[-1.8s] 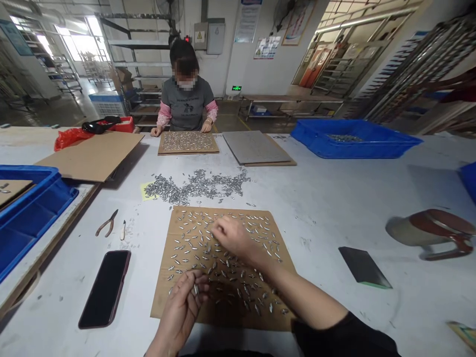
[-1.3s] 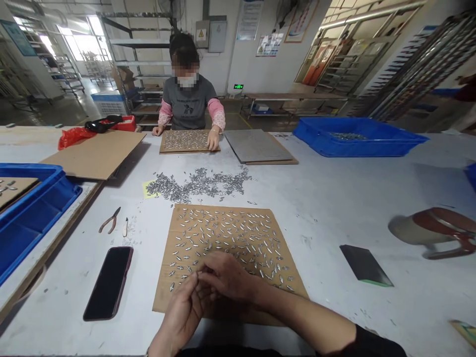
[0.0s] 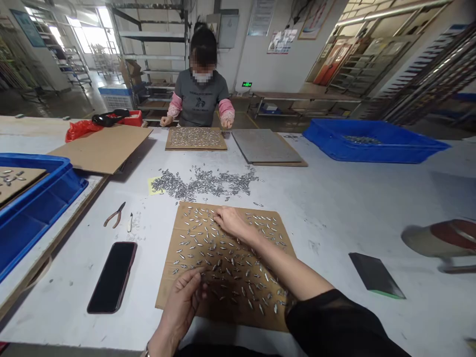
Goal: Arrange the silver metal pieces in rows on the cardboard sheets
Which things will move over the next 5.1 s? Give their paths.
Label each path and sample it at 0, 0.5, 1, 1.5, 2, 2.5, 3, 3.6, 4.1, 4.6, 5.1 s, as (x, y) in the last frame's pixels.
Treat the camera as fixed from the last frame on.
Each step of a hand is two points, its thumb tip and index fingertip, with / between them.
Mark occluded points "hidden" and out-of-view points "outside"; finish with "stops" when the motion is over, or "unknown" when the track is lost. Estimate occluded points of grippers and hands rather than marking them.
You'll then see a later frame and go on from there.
handful of silver metal pieces: (198, 283) (200, 285) (197, 284) (199, 287) (196, 294) (191, 294) (188, 283) (182, 277) (166, 269) (191, 294) (192, 323)
left hand: (202, 275)/(204, 271) (206, 278)/(202, 277) (204, 276)/(201, 276) (208, 280)/(203, 283) (202, 283)/(201, 284) (198, 282)/(197, 286) (191, 276)/(191, 281) (186, 268)/(187, 275) (170, 255)/(171, 257) (198, 270)/(203, 278) (198, 299)/(201, 300)
right hand: (216, 215)/(217, 221) (214, 220)/(214, 225) (212, 220)/(214, 227) (212, 279)/(209, 281) (214, 245)/(216, 252) (203, 225)/(206, 231) (210, 202)/(210, 204) (179, 194)/(182, 188) (199, 179)/(199, 180) (200, 303)/(195, 303) (207, 259)/(207, 266)

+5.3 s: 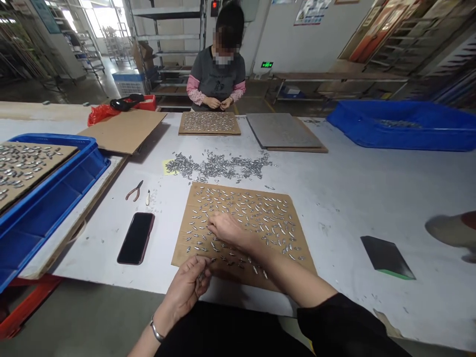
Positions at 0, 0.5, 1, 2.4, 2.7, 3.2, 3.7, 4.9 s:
handful of silver metal pieces: (199, 275) (197, 267) (198, 260) (201, 258) (202, 260) (196, 256) (194, 253) (203, 261)
left hand: (206, 257)/(209, 264) (206, 258)/(203, 259) (205, 255)/(202, 254) (211, 254)/(207, 254) (212, 254)/(208, 258) (208, 253)/(205, 251) (207, 249)/(203, 251) (203, 244)/(211, 246)
right hand: (211, 225)/(213, 231) (215, 222)/(212, 227) (213, 235)/(214, 240) (221, 242)/(221, 247) (216, 217)/(218, 222) (212, 212)/(212, 216) (209, 250)/(205, 251) (210, 260)/(208, 262)

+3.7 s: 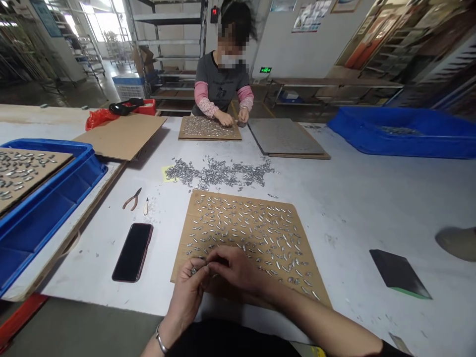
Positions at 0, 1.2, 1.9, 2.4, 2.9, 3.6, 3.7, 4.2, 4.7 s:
handful of silver metal pieces: (196, 271) (205, 280) (194, 264) (191, 270) (193, 268) (193, 268) (193, 267) (199, 269) (198, 267)
left hand: (210, 267)/(205, 268) (205, 261)/(214, 263) (204, 260)/(201, 254) (197, 257)/(196, 257) (197, 252)/(196, 261) (198, 253)/(198, 258) (197, 252)/(197, 257) (199, 250)/(206, 255) (200, 251)/(204, 255)
right hand: (212, 267)/(207, 268) (213, 277)/(210, 279) (205, 223)/(204, 227) (200, 219)/(200, 223) (202, 257)/(202, 260) (208, 208)/(207, 211) (208, 206)/(208, 208) (208, 213)/(207, 217) (205, 206)/(207, 211)

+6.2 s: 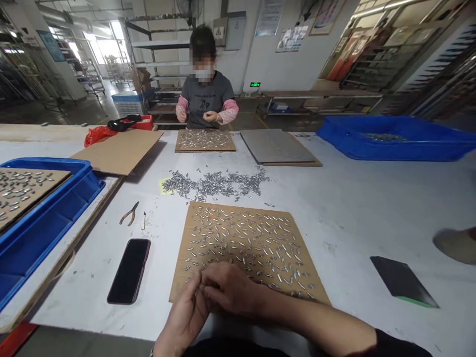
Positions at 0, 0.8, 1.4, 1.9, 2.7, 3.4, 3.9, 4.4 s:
handful of silver metal pieces: (201, 291) (151, 298) (171, 287) (176, 279) (166, 302) (170, 291) (175, 277) (181, 272)
left hand: (200, 271)/(210, 273) (156, 283)/(155, 274) (176, 281)/(175, 275) (188, 276)/(187, 270) (183, 295)/(179, 289) (184, 284)/(180, 281) (185, 271)/(182, 272) (188, 267)/(185, 268)
right hand: (207, 289)/(207, 289) (208, 246)/(207, 252) (215, 247)/(214, 254) (241, 296)/(236, 299) (210, 290)/(213, 298) (246, 214)/(246, 218) (225, 194)/(230, 186) (239, 183)/(236, 184)

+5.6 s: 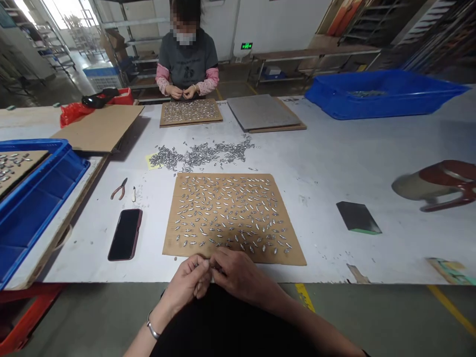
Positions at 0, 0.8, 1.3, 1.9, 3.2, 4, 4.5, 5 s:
handful of silver metal pieces: (204, 270) (183, 263) (182, 261) (189, 262) (212, 266) (212, 266) (207, 263) (202, 260)
left hand: (208, 258)/(206, 273) (189, 250)/(192, 256) (185, 248)/(189, 252) (190, 247)/(197, 250) (217, 251)/(220, 259) (213, 245)/(224, 248) (212, 250)/(214, 257) (206, 249)/(205, 259)
right hand: (214, 270)/(214, 273) (207, 239)/(204, 242) (214, 231)/(213, 234) (213, 233)/(213, 237) (228, 245)/(226, 250) (215, 265)/(212, 267) (215, 246)/(215, 254) (212, 214)/(213, 218)

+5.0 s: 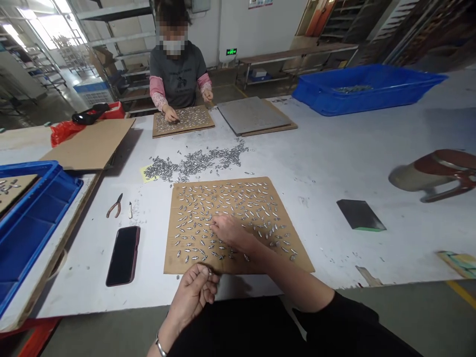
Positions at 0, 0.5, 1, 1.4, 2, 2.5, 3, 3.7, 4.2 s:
handful of silver metal pieces: (206, 279) (208, 275) (202, 268) (201, 269) (199, 268) (196, 267) (201, 268) (174, 267) (164, 272)
left hand: (209, 266)/(208, 276) (214, 270)/(211, 270) (214, 264)/(209, 267) (210, 267)/(205, 268) (208, 265)/(205, 268) (206, 264)/(201, 267) (216, 265)/(209, 268) (178, 264)/(176, 256) (167, 262)/(168, 258)
right hand: (213, 224)/(214, 229) (221, 244)/(223, 250) (218, 262)/(219, 268) (213, 214)/(213, 219) (210, 213)/(212, 217) (210, 219)/(212, 225) (217, 266)/(214, 267) (220, 225)/(219, 230) (202, 235)/(205, 241)

